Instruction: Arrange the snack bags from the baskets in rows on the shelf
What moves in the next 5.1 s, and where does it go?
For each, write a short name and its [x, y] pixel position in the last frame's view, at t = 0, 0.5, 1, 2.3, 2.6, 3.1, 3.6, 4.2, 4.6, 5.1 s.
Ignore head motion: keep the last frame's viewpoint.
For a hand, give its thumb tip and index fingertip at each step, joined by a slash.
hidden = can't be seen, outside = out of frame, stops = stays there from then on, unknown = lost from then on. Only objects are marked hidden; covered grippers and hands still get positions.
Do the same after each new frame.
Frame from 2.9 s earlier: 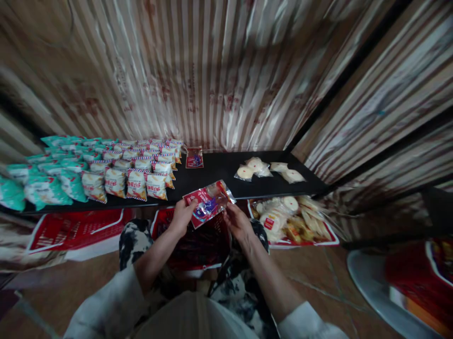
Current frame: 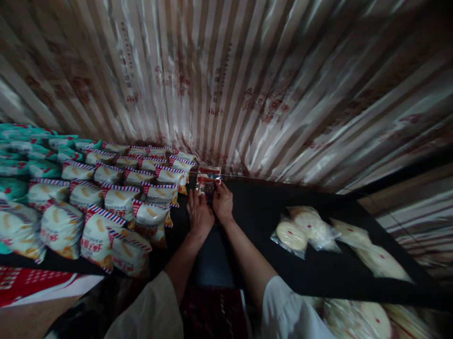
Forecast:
red and silver foil snack packet: hidden hidden hidden outside hidden outside [219, 239] [204, 229] [201, 239] [199, 260]
left hand: [206, 207]/[204, 195] [208, 207]/[207, 193] [187, 335]/[201, 327] outside outside outside [200, 242]/[197, 222] [188, 245]/[193, 232] [187, 254]/[192, 240] [182, 336]/[196, 328]
right hand: [216, 192]/[213, 183] [220, 194]/[218, 186] [212, 299]/[206, 288] outside outside outside [227, 247]/[222, 242] [212, 240]/[218, 225] [210, 248]/[209, 235] [212, 313]/[207, 302]

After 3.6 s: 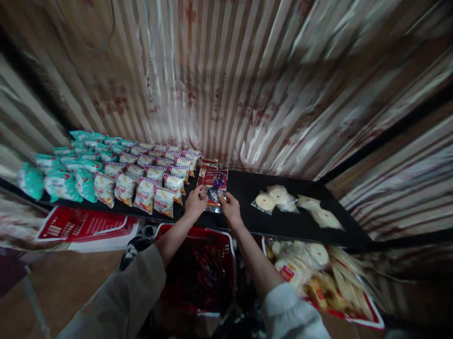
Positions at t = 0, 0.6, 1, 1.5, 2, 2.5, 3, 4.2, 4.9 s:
red and silver foil snack packet: [214, 189] [207, 192] [205, 197] [204, 202] [204, 202] [204, 202] [204, 202] hidden hidden
red and silver foil snack packet: hidden hidden hidden hidden hidden [218, 273] [214, 259] [202, 200] [202, 196]
left hand: [205, 196]/[203, 187] [197, 204]/[200, 198] [196, 207]/[199, 202] [194, 243]/[202, 241] [191, 272]/[198, 271] [204, 263]/[207, 263] [208, 250]/[209, 252] [193, 220]/[198, 210] [200, 221]/[202, 210]
right hand: [219, 194]/[217, 197] [212, 201]/[216, 194] [211, 206]/[211, 200] [211, 234]/[208, 233] unknown

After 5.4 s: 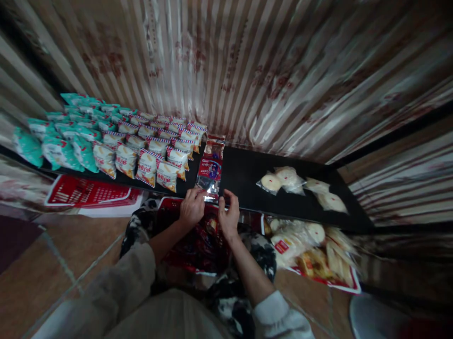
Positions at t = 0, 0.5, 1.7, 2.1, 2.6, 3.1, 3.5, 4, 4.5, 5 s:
red and silver foil snack packet: hidden hidden [219, 212] [232, 188] [216, 157] [212, 160] stops
left hand: [202, 200]/[207, 195] [201, 240]/[205, 242] [213, 211]/[212, 214] [209, 189]/[213, 191] [207, 194]/[213, 188] [207, 193]/[213, 188] [207, 194]/[212, 188] [206, 193]/[212, 188] [199, 235]/[205, 236] [194, 239]/[201, 240]
right hand: [223, 199]/[224, 192] [218, 238]/[215, 239] [239, 210]/[246, 197] [236, 196]/[236, 195] [222, 161]/[223, 161] [218, 165]/[222, 162] [219, 165]/[220, 159] [225, 168]/[226, 163] [211, 230]/[210, 227] [209, 240]/[205, 231]

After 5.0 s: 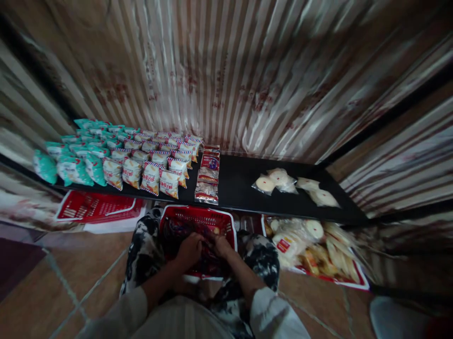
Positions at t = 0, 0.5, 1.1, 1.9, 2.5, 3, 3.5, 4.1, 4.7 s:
red and silver foil snack packet: hidden [207, 236] [206, 211] [222, 164] [214, 155] [215, 146] [216, 150] [215, 153] [212, 153]
left hand: [198, 242]/[205, 242] [200, 245]/[203, 228] [204, 224]/[203, 227] [219, 171]/[215, 163] [212, 161]/[215, 158] [214, 155]/[207, 148] [215, 156]/[217, 147] [216, 164]/[217, 156] [216, 166]/[215, 158]

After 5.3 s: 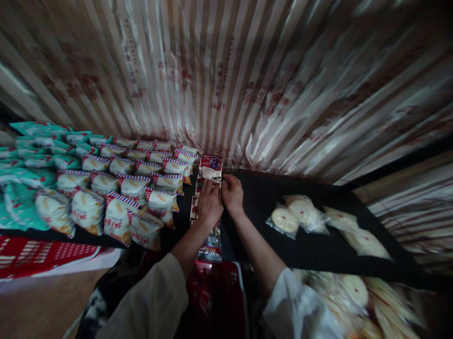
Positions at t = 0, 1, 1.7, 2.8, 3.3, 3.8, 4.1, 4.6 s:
red and silver foil snack packet: hidden hidden [220, 338] [221, 220] [213, 187] [210, 177] [210, 177] [209, 172]
left hand: [216, 197]/[219, 185] [189, 314]/[197, 302] [202, 323]/[203, 326] [209, 229]/[207, 218] [205, 201]/[200, 187] [200, 195]/[198, 184] [203, 197]/[201, 185] [206, 200]/[208, 186]
right hand: [225, 182]/[222, 176] [213, 311]/[207, 308] [226, 312]/[228, 323] [229, 231]/[229, 228] [221, 186]/[220, 185] [218, 182]/[217, 183] [218, 182]/[223, 176] [209, 181]/[208, 171]

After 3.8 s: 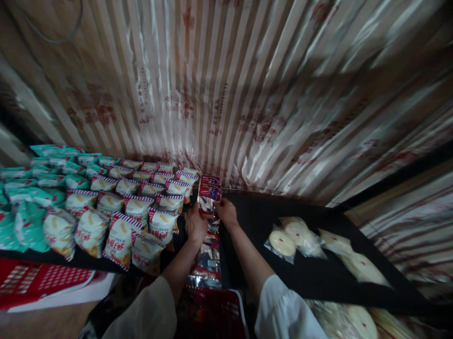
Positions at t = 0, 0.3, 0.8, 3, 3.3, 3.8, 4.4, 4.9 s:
red and silver foil snack packet: hidden hidden hidden [211, 338] [213, 310] [222, 285] [212, 224] [206, 220]
left hand: [199, 216]/[198, 204] [202, 218]/[200, 205] [205, 220]/[206, 207] unknown
right hand: [215, 203]/[215, 203] [216, 203]/[220, 197] [207, 202]/[207, 192] [225, 324]/[229, 285] outside/[230, 309] [232, 305]/[234, 295] [221, 227]/[221, 224] [215, 223]/[217, 220]

